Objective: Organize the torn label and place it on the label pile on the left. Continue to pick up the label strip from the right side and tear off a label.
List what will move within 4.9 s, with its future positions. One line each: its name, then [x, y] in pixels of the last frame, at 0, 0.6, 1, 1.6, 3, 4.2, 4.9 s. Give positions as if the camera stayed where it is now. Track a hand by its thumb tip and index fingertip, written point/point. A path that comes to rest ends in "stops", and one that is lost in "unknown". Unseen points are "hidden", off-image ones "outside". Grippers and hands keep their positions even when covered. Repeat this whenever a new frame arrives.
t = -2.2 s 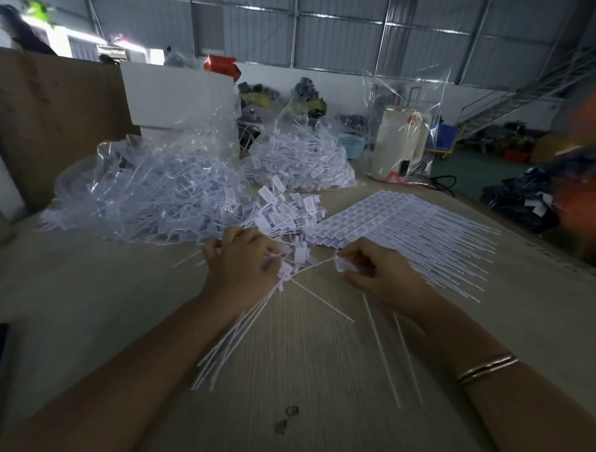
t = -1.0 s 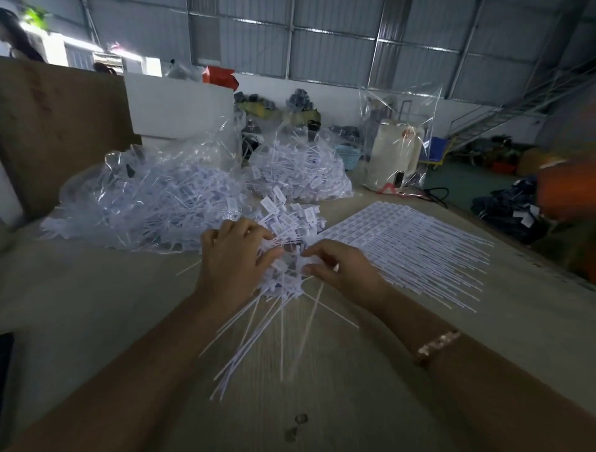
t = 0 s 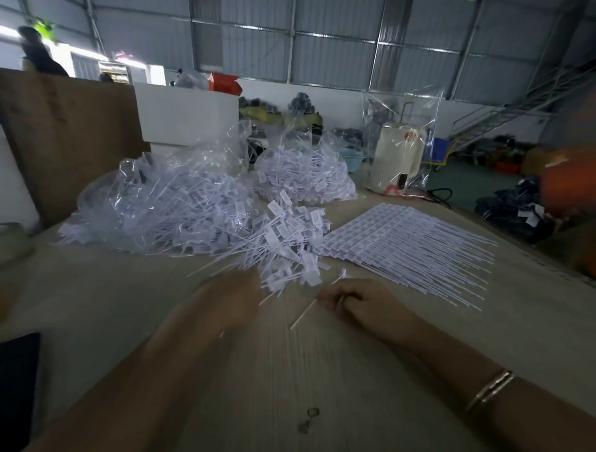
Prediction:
bunch of white labels with tails: [284, 270] [278, 235] hidden hidden hidden hidden hidden
stack of white label strips: [405, 242] [405, 242] [405, 242] [405, 242] [444, 243] stops
white label strip with tails: hidden hidden hidden hidden [418, 235] [421, 215] [408, 195]
left hand: [264, 285]/[253, 285] [262, 250]/[252, 228] [333, 288]/[318, 281] [258, 247]/[259, 247] [317, 272]/[319, 262] [393, 289]/[390, 294] [368, 278]/[372, 284]
right hand: [349, 302]/[316, 299] [368, 310]/[343, 313] [365, 310]/[342, 314] [364, 310]/[339, 314] [415, 238]/[416, 232] [407, 247]/[406, 252] [418, 192]/[411, 195]

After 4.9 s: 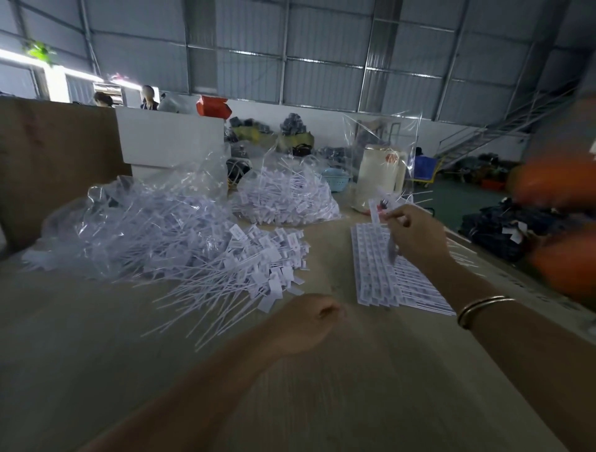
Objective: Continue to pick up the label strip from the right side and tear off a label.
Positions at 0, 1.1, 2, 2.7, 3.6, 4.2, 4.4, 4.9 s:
white label strip with tails: [382, 219] [307, 229] [368, 319] [385, 353] [385, 354] [392, 359] [393, 360] [388, 356]
left hand: [341, 305]/[347, 312] [260, 271]/[274, 261] [265, 308]/[275, 316] [260, 314]/[264, 315] [263, 302]/[263, 301] [276, 314]/[276, 318] [277, 306]/[279, 310] [261, 290]/[254, 287]
right hand: [391, 216]/[385, 219] [320, 245]/[291, 240] [306, 316]/[306, 303] [287, 329]/[282, 321] [278, 324]/[274, 307] [280, 323]/[286, 329] [290, 311]/[286, 323] [273, 329]/[278, 306]

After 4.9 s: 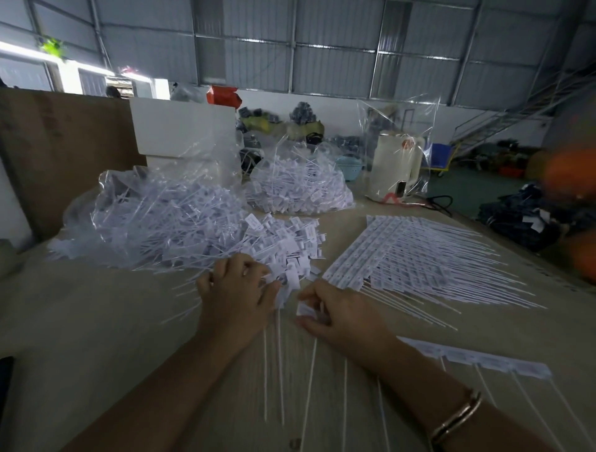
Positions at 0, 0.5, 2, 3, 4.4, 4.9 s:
white label strip with tails: [410, 344] [411, 344] [415, 348] [424, 330] [364, 317] [349, 303]
left hand: [279, 278]/[271, 274] [301, 305]/[290, 311] [292, 277]/[288, 283] [252, 271]/[252, 285] [297, 290]/[290, 301] [274, 258]/[274, 280]
right hand: [292, 316]/[296, 293] [313, 329]/[323, 313] [294, 324]/[298, 297] [341, 299]/[347, 305] [313, 300]/[312, 308] [324, 273]/[319, 291]

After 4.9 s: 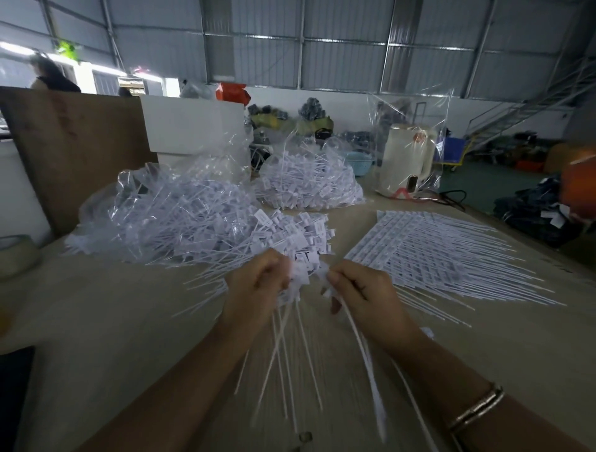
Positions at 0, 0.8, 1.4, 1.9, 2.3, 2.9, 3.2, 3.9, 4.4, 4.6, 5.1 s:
white label strip with tails: [359, 298] [339, 309] [360, 294] [338, 306] [357, 301] [333, 303] [358, 292] [328, 300] [337, 284] [304, 266] hidden
bunch of white labels with tails: [284, 312] [284, 312] [284, 312] [284, 312] [284, 312] [284, 312] [284, 312] [284, 312] [284, 312] [284, 312] [278, 294]
left hand: [282, 253]/[282, 275] [298, 278]/[294, 298] [266, 259]/[268, 269] [308, 279]/[299, 298] [268, 262]/[269, 271] [311, 290]/[299, 304] [276, 266]/[269, 276] [316, 292]/[306, 301] [276, 264]/[266, 276] [266, 247]/[251, 251] [295, 297]/[258, 311]
right hand: [332, 268]/[327, 286] [314, 313]/[319, 285] [336, 289]/[330, 278] [320, 308]/[326, 291] [334, 295]/[334, 295] [319, 306]/[318, 292] [347, 285]/[347, 293] [318, 298]/[319, 298] [324, 285]/[321, 282] [295, 264]/[291, 261] [320, 320]/[292, 319]

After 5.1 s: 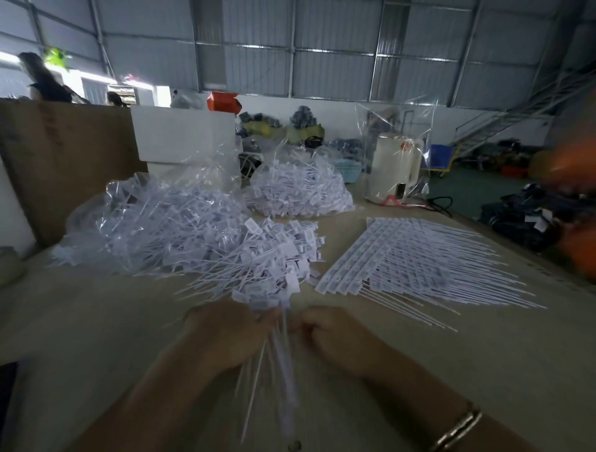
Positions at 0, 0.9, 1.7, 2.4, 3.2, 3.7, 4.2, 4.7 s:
stack of white label strips: [417, 262] [417, 262] [417, 262] [417, 262] [429, 256] stops
bunch of white labels with tails: [265, 303] [263, 214] hidden hidden hidden hidden hidden hidden
white label strip with tails: hidden hidden [355, 262] [372, 247] [397, 176] [386, 255] [374, 346] [391, 343]
left hand: [284, 305]/[248, 320] [239, 226]/[243, 216] [356, 281]/[336, 275] [379, 243]/[382, 254] [382, 173]/[392, 175] unknown
right hand: [310, 328]/[282, 328] [343, 301]/[316, 304] [405, 281]/[394, 279] [395, 274]/[377, 276] [344, 284]/[345, 272] unknown

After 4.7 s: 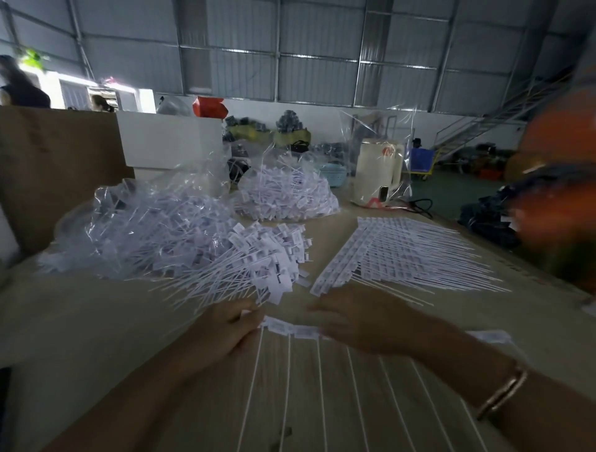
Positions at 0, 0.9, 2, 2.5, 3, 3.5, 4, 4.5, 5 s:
white label strip with tails: [372, 336] [395, 333] [392, 333] [404, 331] [379, 337] [386, 336] [359, 318] [381, 312] [345, 317]
left hand: [258, 309]/[250, 336] [275, 310]/[271, 311] [294, 310]/[289, 326] [260, 296]/[260, 299] [294, 316]/[288, 324] [267, 299]/[264, 296] [287, 307]/[283, 320] [274, 300]/[267, 312] [296, 313]/[285, 322]
right hand: [317, 320]/[302, 303] [281, 330]/[289, 309] [285, 335]/[291, 309] [311, 319]/[309, 308] [300, 333]/[308, 324] [301, 327]/[298, 310] [300, 326]/[303, 314] [327, 297]/[326, 306] [294, 326]/[296, 302]

